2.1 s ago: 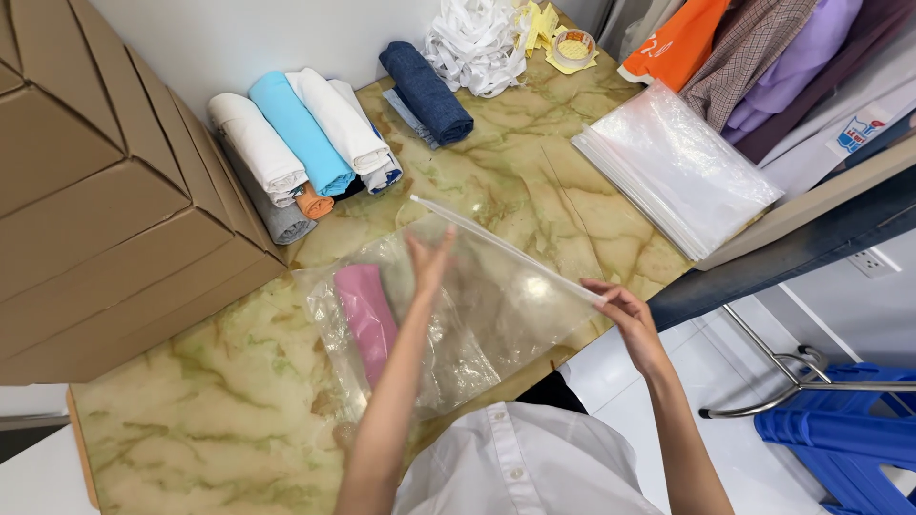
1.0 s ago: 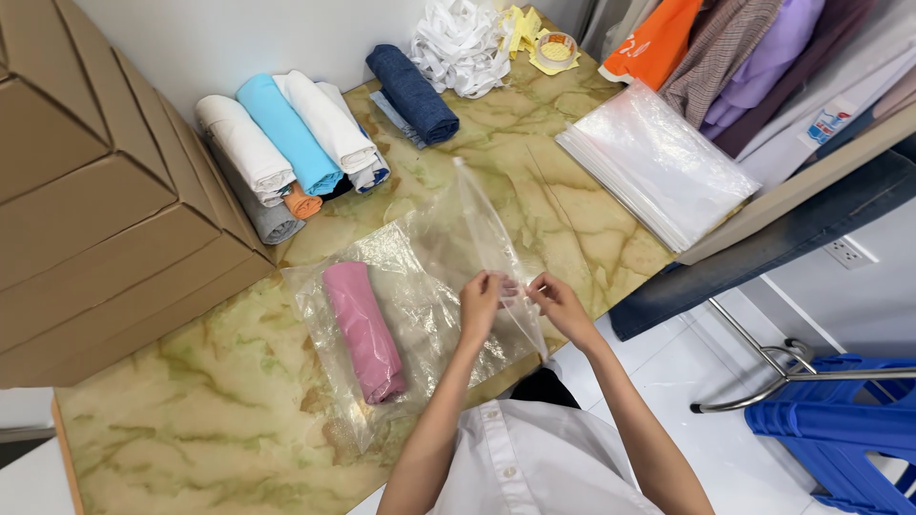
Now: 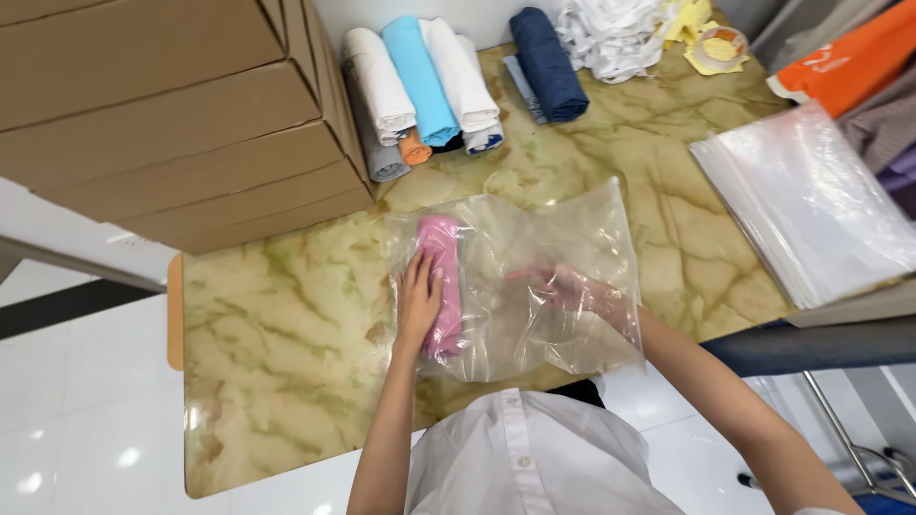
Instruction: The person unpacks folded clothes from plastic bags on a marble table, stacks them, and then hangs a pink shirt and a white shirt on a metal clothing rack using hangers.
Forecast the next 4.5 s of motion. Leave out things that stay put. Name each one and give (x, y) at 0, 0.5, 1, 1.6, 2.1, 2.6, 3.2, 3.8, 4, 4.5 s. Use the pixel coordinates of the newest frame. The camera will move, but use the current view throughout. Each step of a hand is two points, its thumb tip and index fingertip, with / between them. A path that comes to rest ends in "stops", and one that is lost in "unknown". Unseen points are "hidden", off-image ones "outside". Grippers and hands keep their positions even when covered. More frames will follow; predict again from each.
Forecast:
rolled pink garment: (442, 283) (444, 287) (447, 277) (497, 270) (629, 258) (758, 238) (586, 195) (448, 100) (416, 60) (424, 74)
left hand: (440, 272)/(433, 253) (422, 281)/(419, 264) (432, 277)/(414, 258) (433, 279)/(412, 262) (434, 268)/(413, 251) (443, 261)/(418, 247) (571, 197)/(568, 216) (476, 122)/(441, 131) (452, 67)/(417, 82) (444, 134)/(430, 138)
right hand: (530, 269)/(508, 276) (462, 291)/(462, 282) (435, 277)/(447, 267) (508, 256)/(500, 261) (582, 256)/(574, 251) (665, 249)/(647, 243) (578, 208)/(558, 206) (516, 172)/(499, 174) (520, 202)/(507, 204) (496, 215)/(491, 208)

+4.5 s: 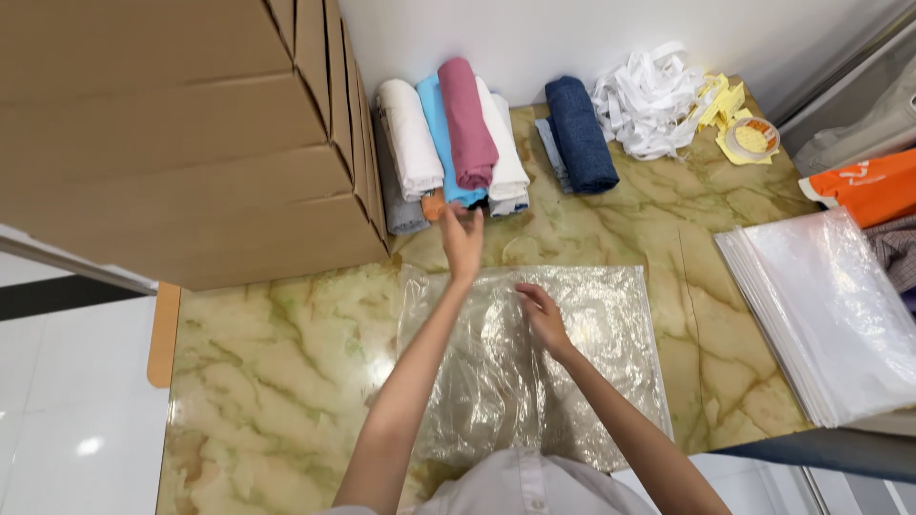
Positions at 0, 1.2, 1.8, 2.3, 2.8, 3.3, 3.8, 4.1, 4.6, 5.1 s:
clear plastic zip bag: (531, 363) (528, 383) (529, 392) (523, 389) (540, 397) (582, 386) (600, 394) (600, 389) (602, 385) (606, 381)
left hand: (478, 208)/(462, 208) (476, 348)/(460, 320) (506, 403)/(495, 370) (421, 406)/(410, 381) (437, 385)/(435, 386) (622, 403)/(616, 400) (608, 404)/(601, 381) (574, 393)/(562, 365) stops
right hand: (520, 294)/(515, 284) (542, 360)/(549, 331) (507, 410)/(508, 379) (613, 404)/(618, 379) (497, 414)/(492, 394) (652, 380)/(616, 381) (649, 367)/(641, 368) (641, 361)/(639, 359) (655, 372)/(667, 374) (732, 406)/(716, 399)

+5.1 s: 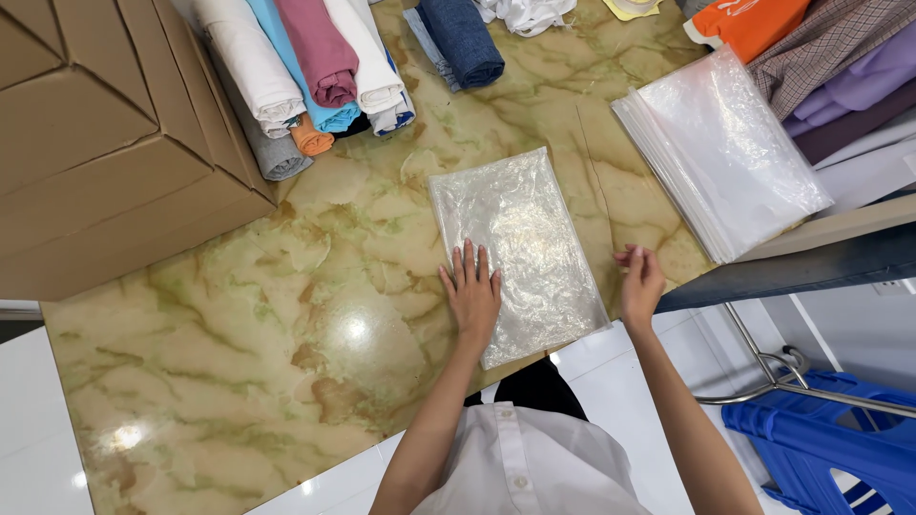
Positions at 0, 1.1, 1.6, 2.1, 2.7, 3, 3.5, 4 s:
clear plastic zip bag: (517, 253) (512, 249) (513, 246) (511, 249) (514, 250) (547, 242) (726, 160) (714, 160)
left hand: (499, 271)/(483, 248) (507, 302)/(491, 271) (512, 294)/(496, 266) (484, 193)/(475, 170) (470, 267)/(453, 264) (499, 234)/(496, 227) (689, 169)/(684, 159) (666, 164)/(658, 171)
right hand: (641, 247)/(627, 246) (534, 275)/(534, 249) (511, 215)/(516, 183) (519, 210)/(517, 183) (557, 249)/(577, 240) (587, 219)/(590, 223) (772, 145)/(773, 143) (765, 142)/(765, 136)

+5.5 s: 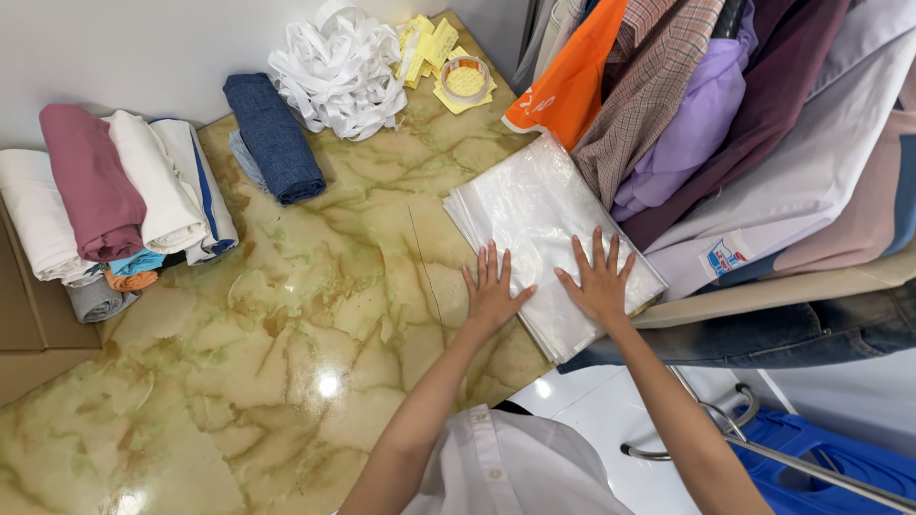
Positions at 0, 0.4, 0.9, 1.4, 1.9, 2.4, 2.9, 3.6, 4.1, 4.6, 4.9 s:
left hand: (538, 286)/(508, 251) (525, 269)/(486, 239) (547, 273)/(516, 239) (570, 305)/(535, 273) (550, 252)/(522, 217) (516, 241)/(480, 200) (502, 221)/(472, 190) (489, 212)/(461, 187) (462, 196)/(455, 186) (460, 197)/(447, 188) (458, 197)/(443, 189)
right hand: (555, 270)/(572, 237) (575, 272)/(592, 239) (575, 265)/(591, 237) (564, 274)/(579, 246) (552, 238)/(557, 212) (524, 240)/(537, 193) (522, 205)/(526, 175) (506, 190)/(514, 145) (556, 156)/(559, 142) (561, 147)/(564, 148) (559, 151)/(561, 153)

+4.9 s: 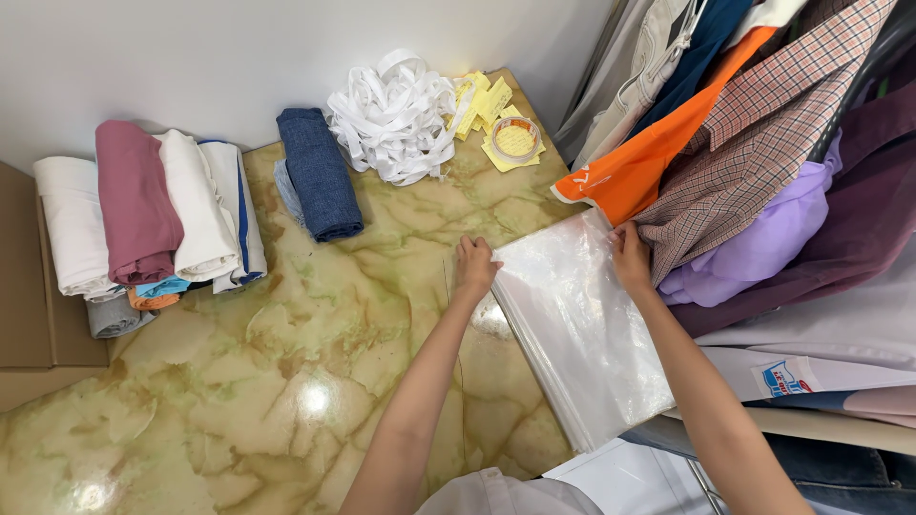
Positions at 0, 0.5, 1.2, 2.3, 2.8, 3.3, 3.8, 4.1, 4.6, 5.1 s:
left hand: (501, 262)/(486, 252) (497, 249)/(495, 252) (560, 290)/(536, 258) (553, 289)/(524, 258) (586, 342)/(549, 311) (585, 341)/(548, 307) (621, 410)/(589, 360) (621, 411)/(589, 359) (454, 386)/(440, 357) (220, 479)/(196, 454)
right hand: (612, 232)/(614, 233) (606, 231)/(607, 234) (603, 229)/(609, 233) (531, 252)/(559, 211) (581, 314)/(605, 283) (586, 315)/(608, 282) (610, 359)/(635, 330) (610, 359)/(636, 331) (600, 366)/(623, 337) (470, 386)/(472, 356)

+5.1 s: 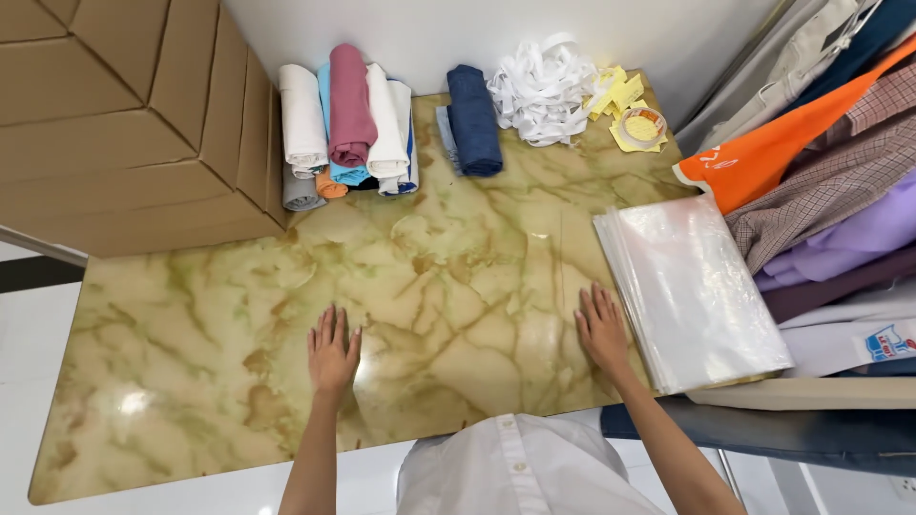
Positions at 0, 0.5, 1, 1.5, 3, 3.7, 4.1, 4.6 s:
left hand: (360, 330)/(343, 308) (351, 320)/(336, 299) (351, 315)/(337, 294) stops

